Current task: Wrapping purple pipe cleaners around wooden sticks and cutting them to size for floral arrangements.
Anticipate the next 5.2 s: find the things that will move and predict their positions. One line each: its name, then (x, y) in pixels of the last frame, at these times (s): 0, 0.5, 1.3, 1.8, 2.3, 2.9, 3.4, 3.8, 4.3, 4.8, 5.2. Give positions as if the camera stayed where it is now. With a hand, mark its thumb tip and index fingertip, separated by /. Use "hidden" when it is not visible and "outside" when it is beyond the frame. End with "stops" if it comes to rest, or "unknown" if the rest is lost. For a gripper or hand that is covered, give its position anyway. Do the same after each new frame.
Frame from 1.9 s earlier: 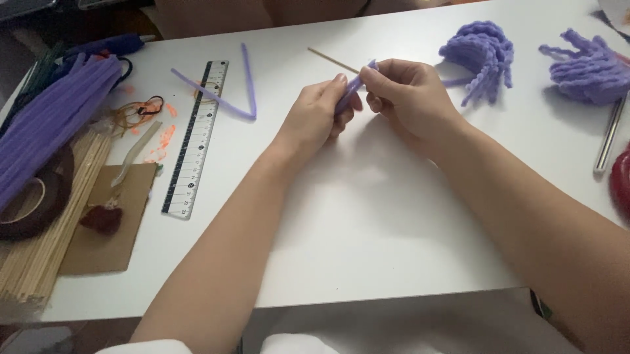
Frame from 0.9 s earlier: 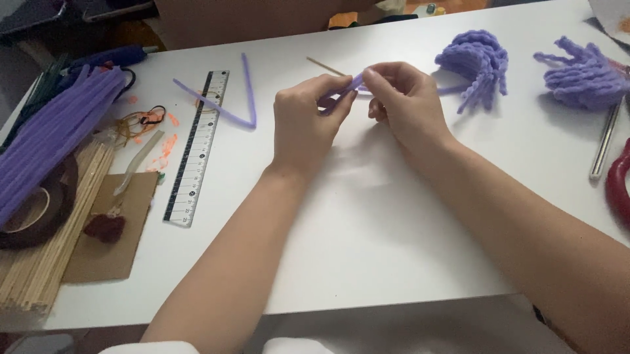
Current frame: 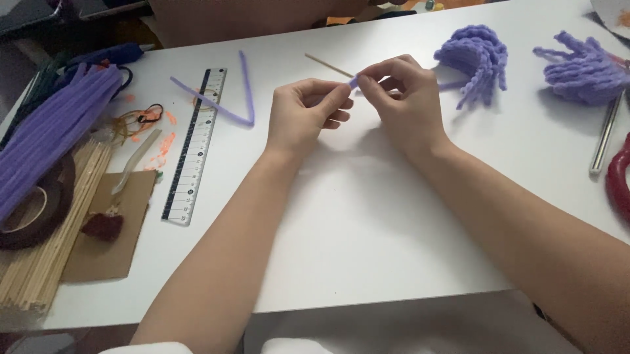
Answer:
folded purple pipe cleaner: (351, 85) (349, 86) (350, 89) (349, 85) (352, 87) (354, 91) (354, 95) (351, 105) (346, 114) stops
left hand: (348, 88)/(351, 93) (347, 88)/(348, 97) (349, 91)/(345, 107) (348, 90)/(347, 101) (352, 90)/(349, 102) (359, 93)/(354, 104) (352, 82)/(351, 102) (349, 79)/(361, 103) (358, 84)/(359, 96) (355, 86)/(357, 100) (353, 87)/(355, 100)
right hand: (362, 80)/(361, 81) (360, 83)/(354, 83) (360, 87)/(355, 89) (353, 84)/(354, 79) (357, 73)/(359, 74) (357, 81)/(359, 88) (370, 68)/(366, 79) (363, 69)/(363, 89) (360, 76)/(361, 90) stops

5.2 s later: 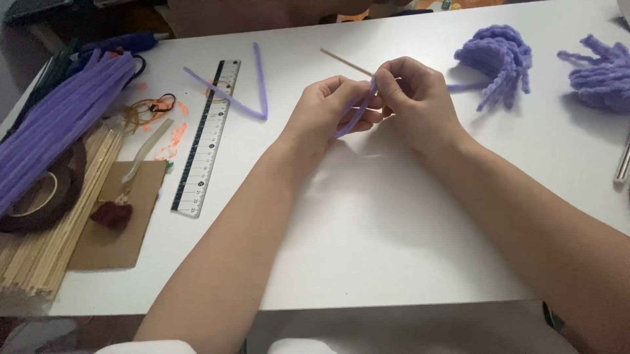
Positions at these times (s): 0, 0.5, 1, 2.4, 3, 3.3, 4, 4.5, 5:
folded purple pipe cleaner: (361, 108) (363, 112) (369, 105) (377, 89) (369, 106) (371, 94) (380, 87) (382, 86) (384, 83)
left hand: (369, 84)/(370, 99) (371, 88)/(380, 102) (369, 89)/(373, 107) (375, 89)/(375, 112) (370, 80)/(386, 105) (368, 80)/(376, 111) (375, 84)/(382, 105) (378, 85)/(379, 115) (382, 82)/(384, 109)
right hand: (378, 75)/(377, 88) (378, 77)/(377, 91) (382, 74)/(380, 86) (385, 77)/(387, 91) (379, 77)/(376, 90) (383, 73)/(377, 86) (386, 75)/(380, 88) (390, 69)/(387, 86) (390, 70)/(384, 83)

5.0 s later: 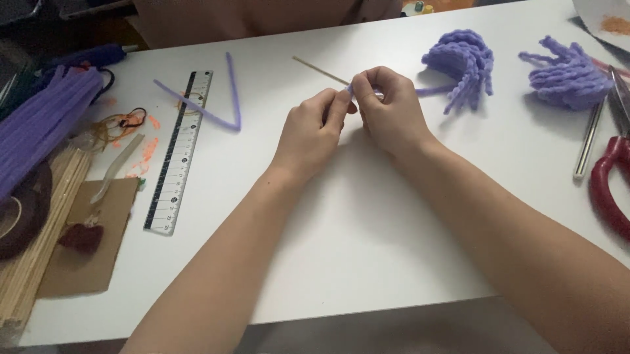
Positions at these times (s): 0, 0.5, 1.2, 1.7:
left hand: (346, 92)/(350, 117) (353, 98)/(338, 80) (348, 102)/(342, 101) (349, 100)/(343, 99)
right hand: (355, 79)/(350, 91) (358, 76)/(353, 89) (362, 70)/(362, 89) (368, 66)/(368, 89)

